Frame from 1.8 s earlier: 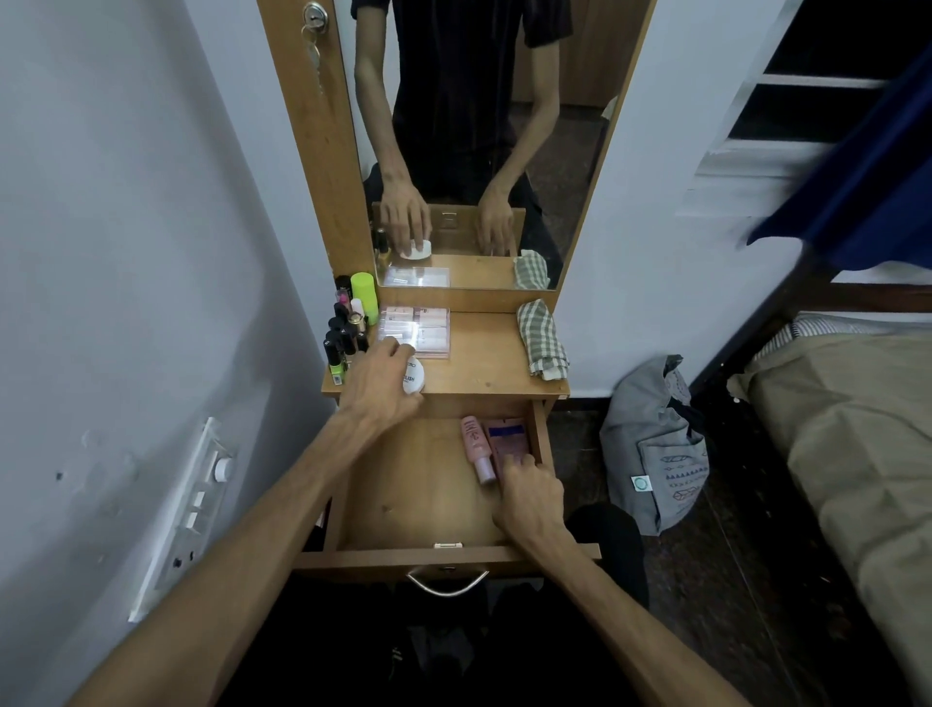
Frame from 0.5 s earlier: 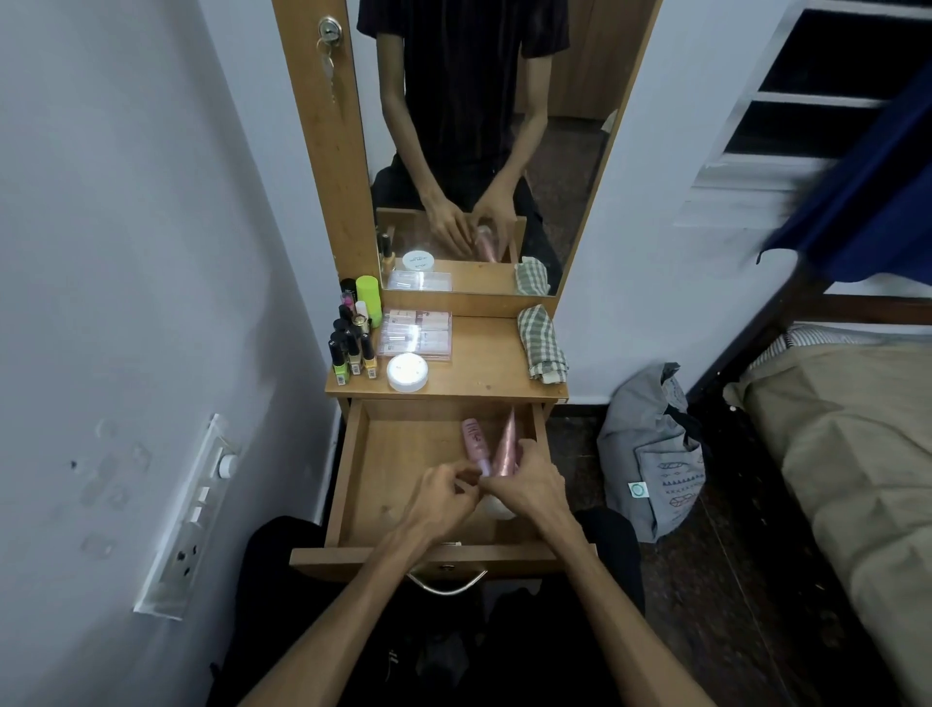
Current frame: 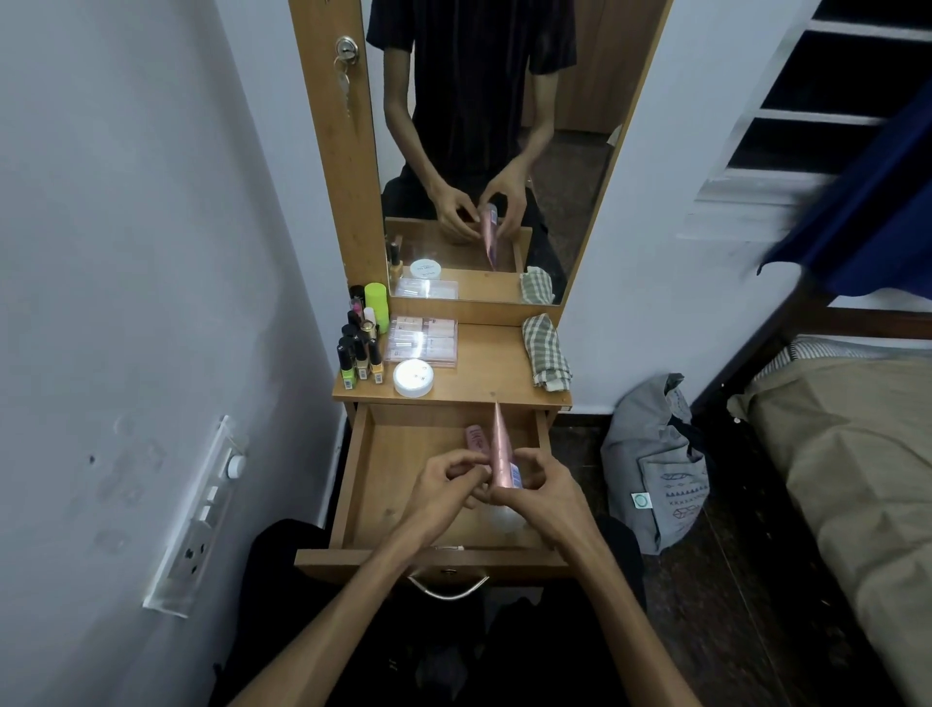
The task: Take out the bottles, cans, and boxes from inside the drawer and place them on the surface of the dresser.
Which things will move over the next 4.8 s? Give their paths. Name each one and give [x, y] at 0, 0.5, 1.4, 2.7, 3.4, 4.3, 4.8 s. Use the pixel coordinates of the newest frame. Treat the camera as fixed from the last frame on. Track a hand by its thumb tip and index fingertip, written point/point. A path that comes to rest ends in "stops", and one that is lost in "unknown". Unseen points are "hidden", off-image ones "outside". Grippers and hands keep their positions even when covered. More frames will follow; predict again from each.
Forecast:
large pink tube with white cap: [502, 452] [501, 405] [494, 343] [496, 362] stops
slim pink bottle: [476, 440] [476, 440] [476, 440] [479, 453] [479, 458] [472, 379] [465, 376]
left hand: [481, 472]/[493, 464] [488, 425]/[490, 415] [484, 361]/[494, 369] [456, 457]/[469, 458] [456, 480]/[461, 482] [461, 400]/[461, 398] [455, 397]/[469, 401]
right hand: [483, 486]/[512, 448] [493, 439]/[511, 399] [480, 368]/[499, 357] [475, 486]/[491, 466] [483, 473]/[499, 492] [460, 399]/[465, 410] [465, 406]/[476, 400]

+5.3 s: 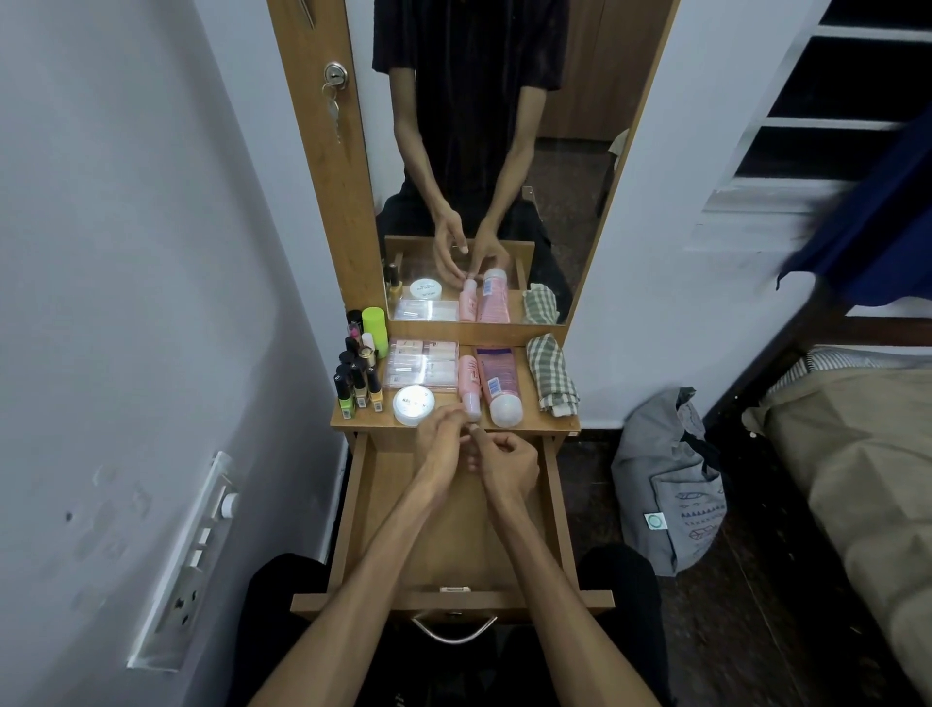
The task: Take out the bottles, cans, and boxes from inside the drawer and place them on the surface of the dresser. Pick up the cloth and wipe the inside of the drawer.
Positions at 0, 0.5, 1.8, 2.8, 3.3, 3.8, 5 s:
green checkered cloth: [550, 375] [550, 375] [555, 486] [526, 481] [525, 453] [482, 451] [377, 513]
left hand: [464, 413]/[473, 408] [466, 441]/[478, 439] [484, 548]/[488, 562] [471, 498]/[480, 483] [361, 491]/[353, 465] [357, 499]/[359, 475] [338, 493]/[356, 476]
right hand: [476, 426]/[476, 440] [556, 371]/[572, 365] [549, 488]/[547, 486] [515, 481]/[531, 476] [486, 468]/[514, 454] [460, 465]/[485, 447] [380, 524]/[370, 505]

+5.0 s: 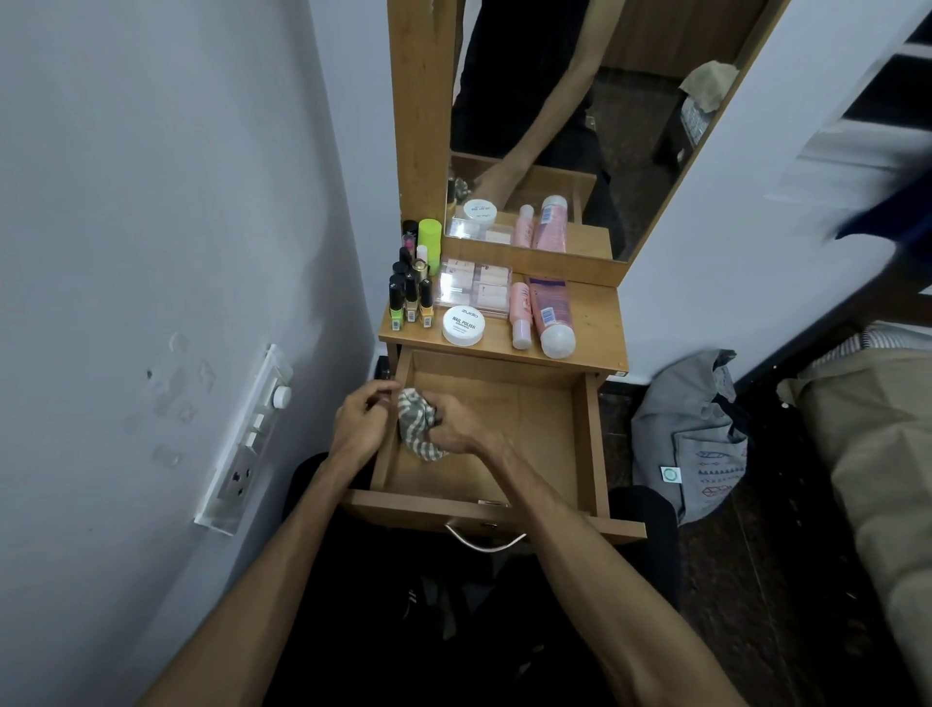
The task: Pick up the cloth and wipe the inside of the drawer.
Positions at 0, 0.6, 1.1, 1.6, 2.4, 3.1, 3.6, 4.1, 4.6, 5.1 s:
green checkered cloth: [418, 424] [405, 473] [513, 485] [550, 488] [536, 417] [562, 495] [551, 439] [493, 394] [423, 395] [414, 468]
left hand: [383, 400]/[401, 386] [397, 420]/[399, 388] [399, 419]/[400, 388] [400, 428]/[399, 388] [398, 434]/[398, 390] [395, 435]/[398, 390] [394, 434]/[398, 391] [395, 432]/[399, 390] [396, 430]/[405, 389] [396, 420]/[404, 390]
right hand: [420, 435]/[410, 416] [426, 487]/[407, 480] [529, 478]/[501, 478] [560, 481]/[534, 467] [558, 420]/[557, 406] [543, 473]/[566, 484] [553, 420]/[549, 416] [491, 413]/[502, 399] [428, 409]/[422, 387] [423, 468]/[421, 467]

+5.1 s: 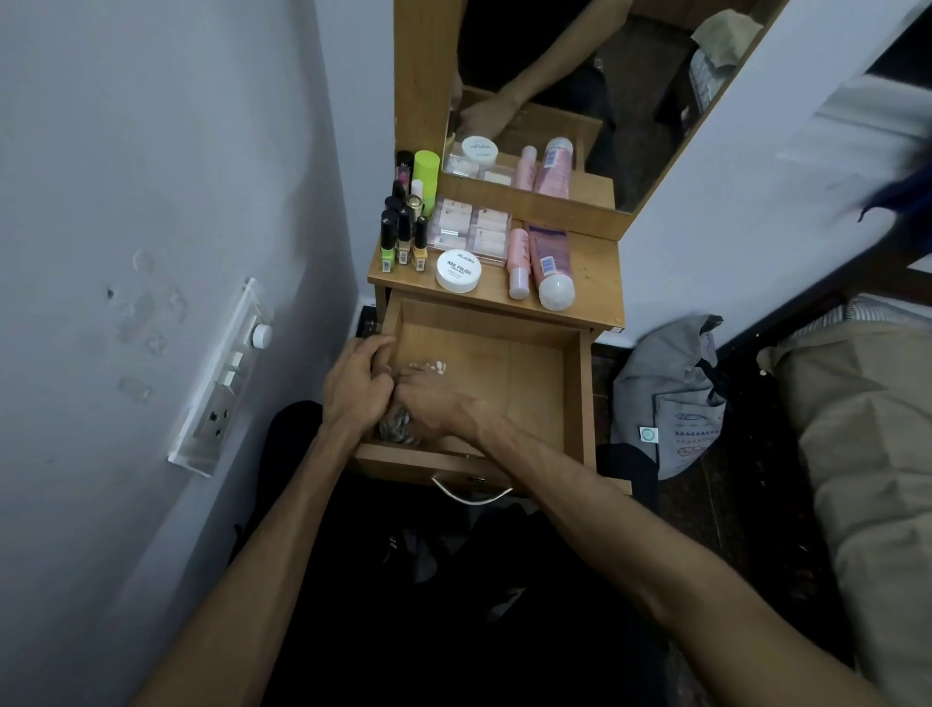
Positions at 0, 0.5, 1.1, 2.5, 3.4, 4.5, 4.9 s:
green checkered cloth: [400, 417] [518, 395] [469, 400] [511, 525] [541, 344] [365, 358] [362, 426]
left hand: [383, 367]/[392, 336] [382, 369]/[391, 338] [379, 363]/[390, 336] [382, 368]/[392, 340] [387, 395]/[385, 340] [335, 351]/[343, 331] [338, 356]/[352, 345]
right hand: [410, 417]/[408, 416] [525, 384]/[523, 380] [473, 413]/[473, 387] [485, 515]/[487, 522] [536, 345]/[546, 341] [381, 376]/[361, 362] [373, 430]/[359, 434]

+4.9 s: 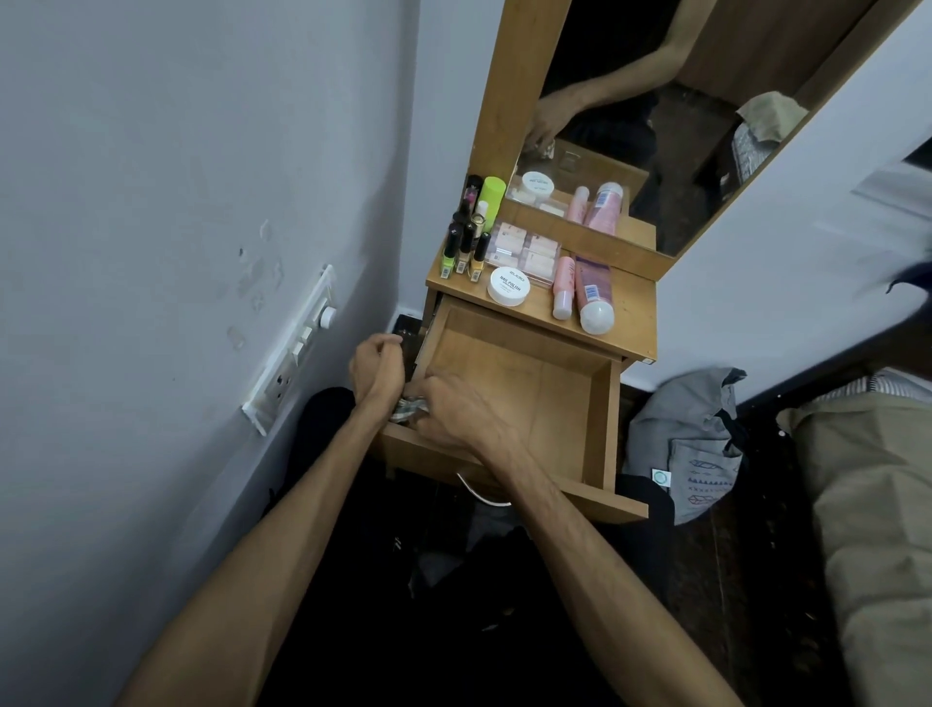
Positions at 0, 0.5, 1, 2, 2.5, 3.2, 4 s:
green checkered cloth: [409, 410] [413, 411] [561, 360] [607, 413] [611, 465] [553, 489] [370, 411]
left hand: [395, 345]/[407, 338] [411, 368]/[425, 367] [505, 393]/[509, 379] [583, 427]/[601, 409] [589, 459]/[597, 459] [559, 448]/[571, 447] [373, 409]/[378, 395]
right hand: [419, 414]/[406, 417] [429, 414]/[413, 406] [575, 376]/[568, 347] [628, 427]/[612, 425] [623, 458]/[625, 478] [555, 461]/[558, 471] [370, 439]/[378, 424]

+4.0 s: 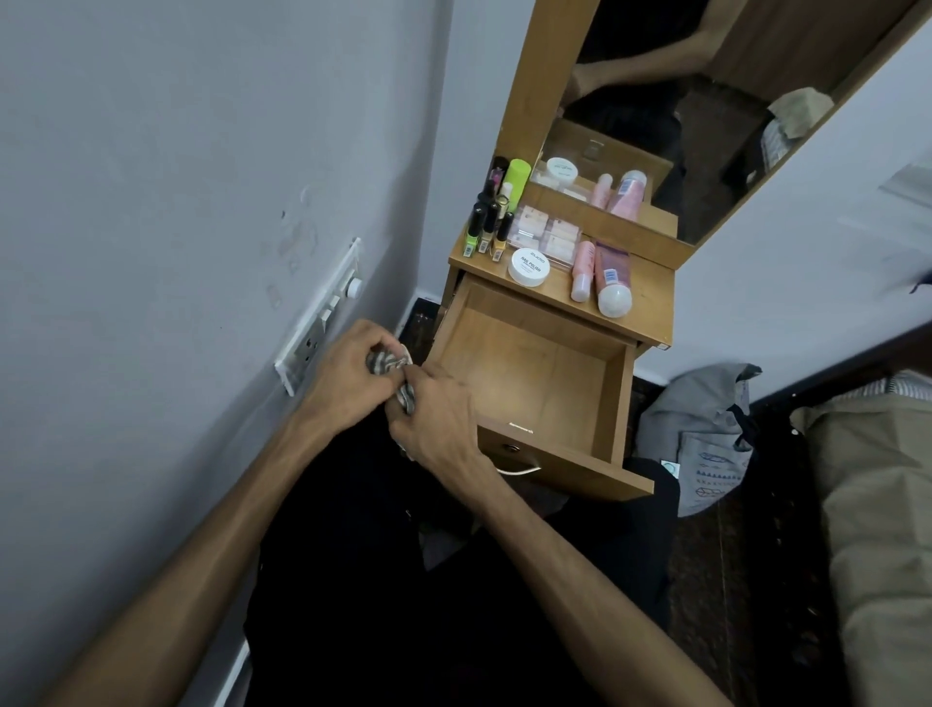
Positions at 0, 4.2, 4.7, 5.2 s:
green checkered cloth: [393, 375] hidden hidden [538, 475]

